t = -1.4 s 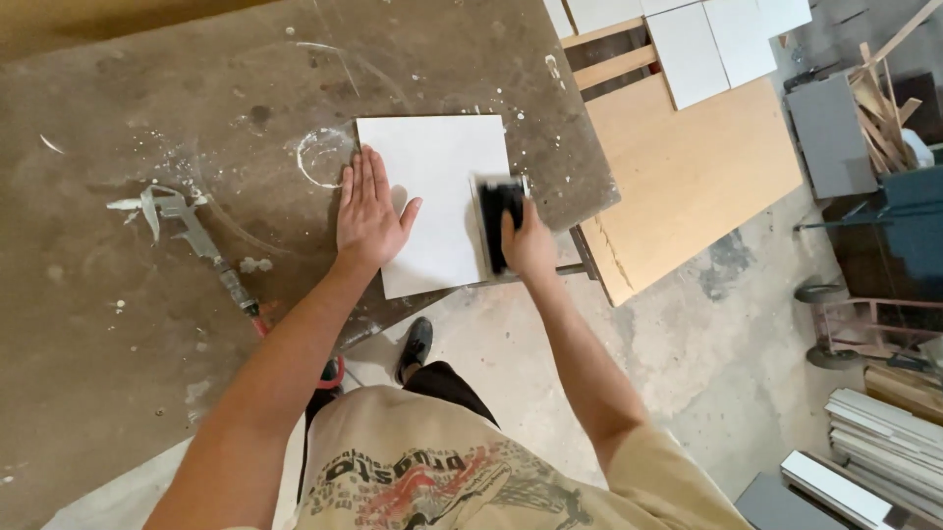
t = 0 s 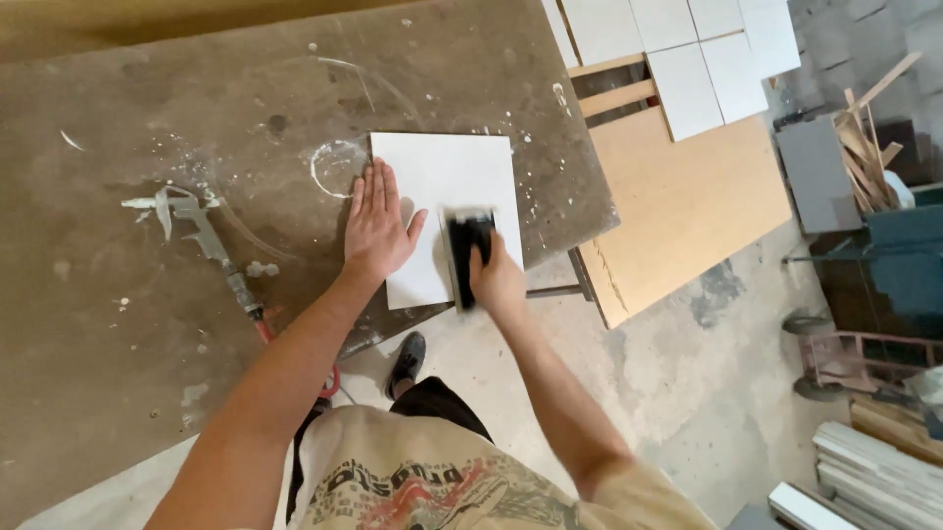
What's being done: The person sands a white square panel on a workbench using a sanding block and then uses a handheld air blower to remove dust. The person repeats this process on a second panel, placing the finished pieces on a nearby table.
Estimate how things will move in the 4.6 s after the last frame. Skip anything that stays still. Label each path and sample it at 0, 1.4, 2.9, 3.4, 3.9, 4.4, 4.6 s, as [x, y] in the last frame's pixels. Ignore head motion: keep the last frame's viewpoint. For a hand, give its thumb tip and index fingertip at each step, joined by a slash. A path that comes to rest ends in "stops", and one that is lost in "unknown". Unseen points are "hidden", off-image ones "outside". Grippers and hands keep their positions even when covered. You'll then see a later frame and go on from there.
black sanding block: [470, 256] [591, 189] stops
air blow gun with red hose: [197, 225] [245, 237] [502, 291] [519, 275] [537, 257] [559, 261] [562, 263]
left hand: [426, 214]/[387, 169] [262, 249]/[241, 262] [439, 196]/[406, 147] [489, 279]/[481, 211] [482, 191]/[472, 136] [517, 224]/[513, 164] [507, 208]/[503, 156]
right hand: [475, 250]/[489, 236] [476, 325]/[467, 331] [482, 285]/[483, 289] [499, 270]/[501, 278] [517, 251]/[519, 263] [533, 250]/[532, 264] [535, 254]/[532, 269]

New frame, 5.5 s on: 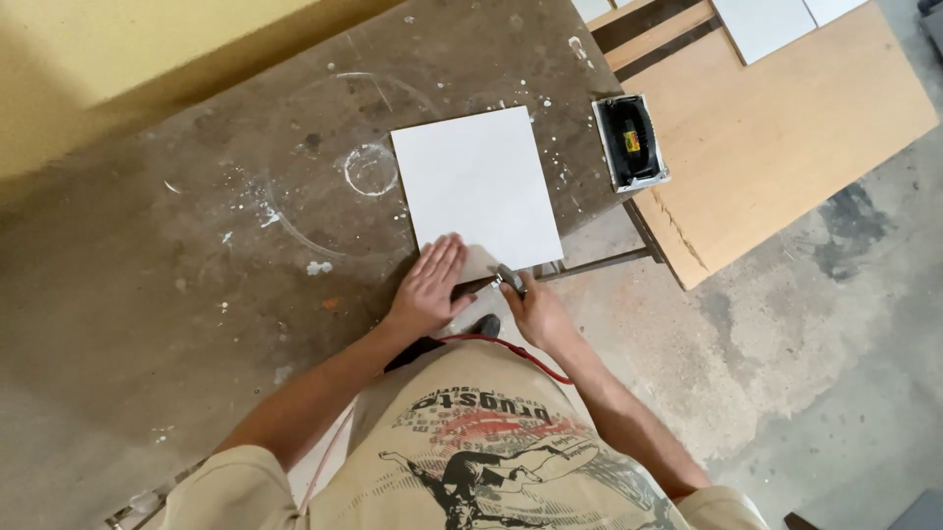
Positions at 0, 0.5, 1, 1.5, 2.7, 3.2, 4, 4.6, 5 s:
black sanding block: [629, 143] [629, 143] [629, 143] [629, 143] [549, 112] [478, 128] [605, 148] stops
air blow gun with red hose: [513, 281] [494, 219] [561, 236] [509, 210] [453, 220] [449, 220] [484, 197] [547, 201] [546, 201]
left hand: [480, 297]/[466, 249] [448, 155]/[409, 117] [547, 137]/[522, 96] [454, 193]/[420, 148] [487, 256]/[477, 281] [483, 255]/[476, 280] [507, 242]/[499, 270] [509, 157]/[497, 117] [461, 164]/[443, 126]
right hand: [497, 286]/[511, 284] [480, 226]/[494, 227] [547, 233]/[552, 253] [499, 215]/[510, 231] [541, 109]/[541, 88] [460, 125]/[456, 108] [568, 165]/[591, 134] [535, 205]/[541, 221] [537, 204]/[540, 222]

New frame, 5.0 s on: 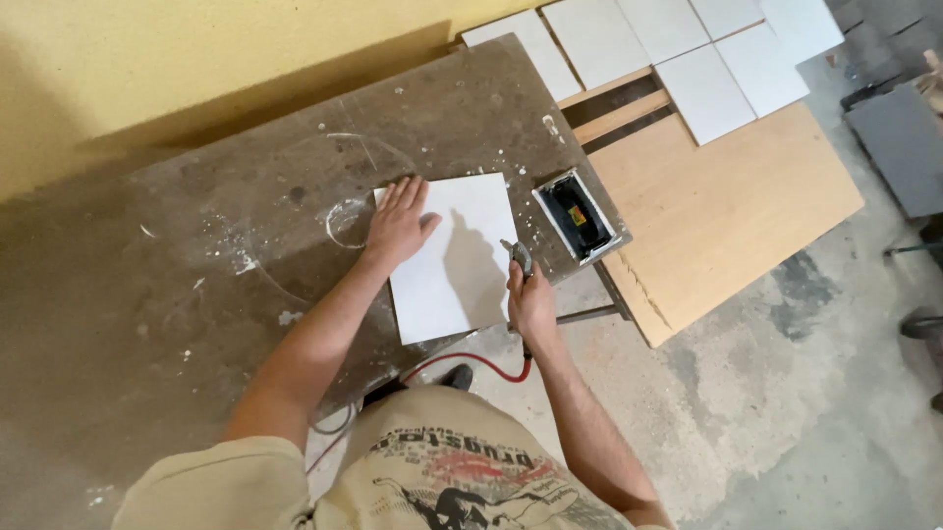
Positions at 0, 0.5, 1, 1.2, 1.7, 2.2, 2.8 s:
air blow gun with red hose: [522, 261] [546, 316] [525, 331] [540, 340] [491, 339] [362, 296] [261, 264]
left hand: [441, 221]/[426, 184] [536, 323]/[524, 266] [461, 229]/[433, 184] [532, 248]/[510, 198] [437, 231]/[410, 186] [375, 363]/[380, 372] [298, 313]/[276, 328]
right hand: [513, 263]/[515, 280] [540, 318]/[537, 333] [510, 335]/[520, 341] [527, 343]/[535, 355] [478, 346]/[486, 355] [356, 272]/[343, 280] [517, 296]/[509, 307]

